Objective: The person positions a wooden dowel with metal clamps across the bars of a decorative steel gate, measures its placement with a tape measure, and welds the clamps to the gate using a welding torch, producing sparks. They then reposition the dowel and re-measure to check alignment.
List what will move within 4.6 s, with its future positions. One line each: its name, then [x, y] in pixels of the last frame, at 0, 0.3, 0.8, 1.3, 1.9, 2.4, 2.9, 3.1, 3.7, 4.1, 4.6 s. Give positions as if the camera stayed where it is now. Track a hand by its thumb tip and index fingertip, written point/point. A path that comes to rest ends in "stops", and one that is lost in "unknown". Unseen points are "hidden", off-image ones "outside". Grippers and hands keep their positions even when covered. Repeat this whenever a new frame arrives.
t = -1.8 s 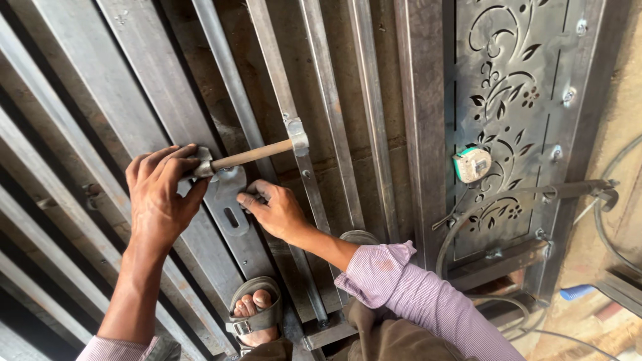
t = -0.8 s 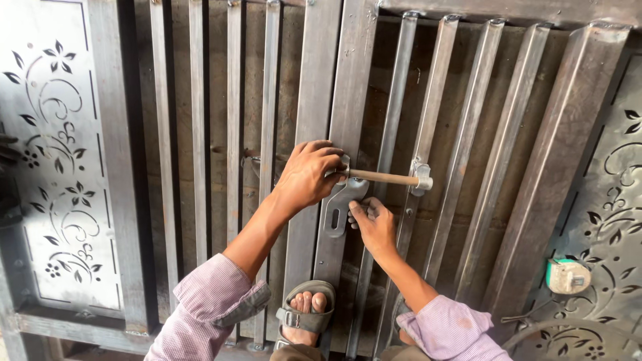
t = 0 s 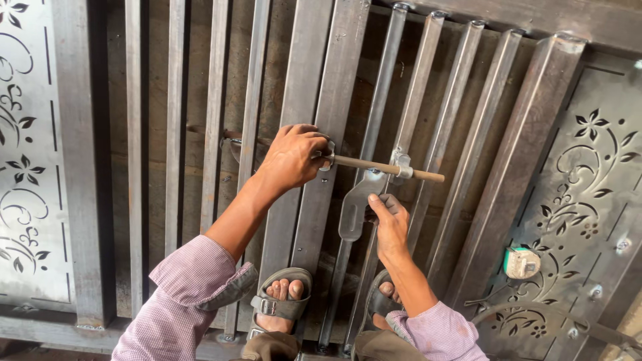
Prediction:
sliding bolt rod with slotted metal handle: [375, 166] [385, 168] [383, 168] [383, 168] [385, 169] [350, 163] stops
left hand: [329, 163]/[325, 154] [329, 164]/[326, 154] [324, 164]/[321, 145] [321, 162]/[314, 156] [324, 160]/[314, 155] [323, 159]/[317, 150] [321, 163]/[313, 142] [275, 154]/[265, 125] [305, 166]/[315, 129] [317, 182]/[327, 145] [323, 185]/[329, 152]
right hand: [370, 190]/[369, 202] [382, 193]/[379, 202] [378, 191]/[374, 192] [375, 193]/[372, 194] [381, 196]/[376, 201] [346, 191]/[343, 199] [337, 189]/[337, 194] [355, 203]/[353, 201] [425, 278]/[426, 270] [421, 316]/[424, 305] [423, 330]/[426, 319]

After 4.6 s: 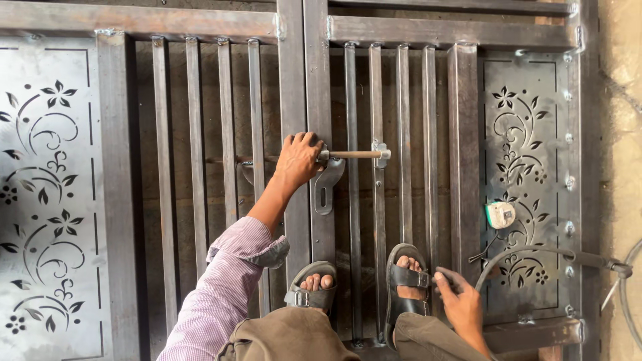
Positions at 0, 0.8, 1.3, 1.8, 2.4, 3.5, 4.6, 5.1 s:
green and white tape measure: [500, 215] [500, 215] [500, 215] [500, 215] [500, 215] [500, 214] [368, 244] [337, 214]
left hand: [326, 165]/[326, 139] [323, 166]/[325, 138] [320, 164]/[318, 136] [318, 161]/[317, 134] [319, 163]/[319, 136] [279, 188]/[273, 165] [339, 233]/[338, 229] [189, 79]/[200, 85]
right hand: [438, 273]/[438, 268] [431, 266]/[431, 260] [369, 194]/[367, 190] [321, 165]/[323, 173] [327, 166]/[327, 174] [484, 201]/[502, 183] [355, 263]/[354, 220] unknown

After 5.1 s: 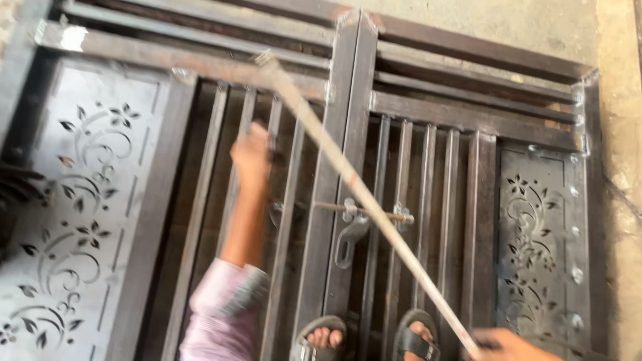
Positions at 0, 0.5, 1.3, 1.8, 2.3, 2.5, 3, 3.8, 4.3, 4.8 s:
green and white tape measure: [355, 267] [330, 231] [302, 268] [304, 273] stops
left hand: [262, 129]/[268, 134] [318, 203]/[314, 183] [309, 201]/[313, 191] stops

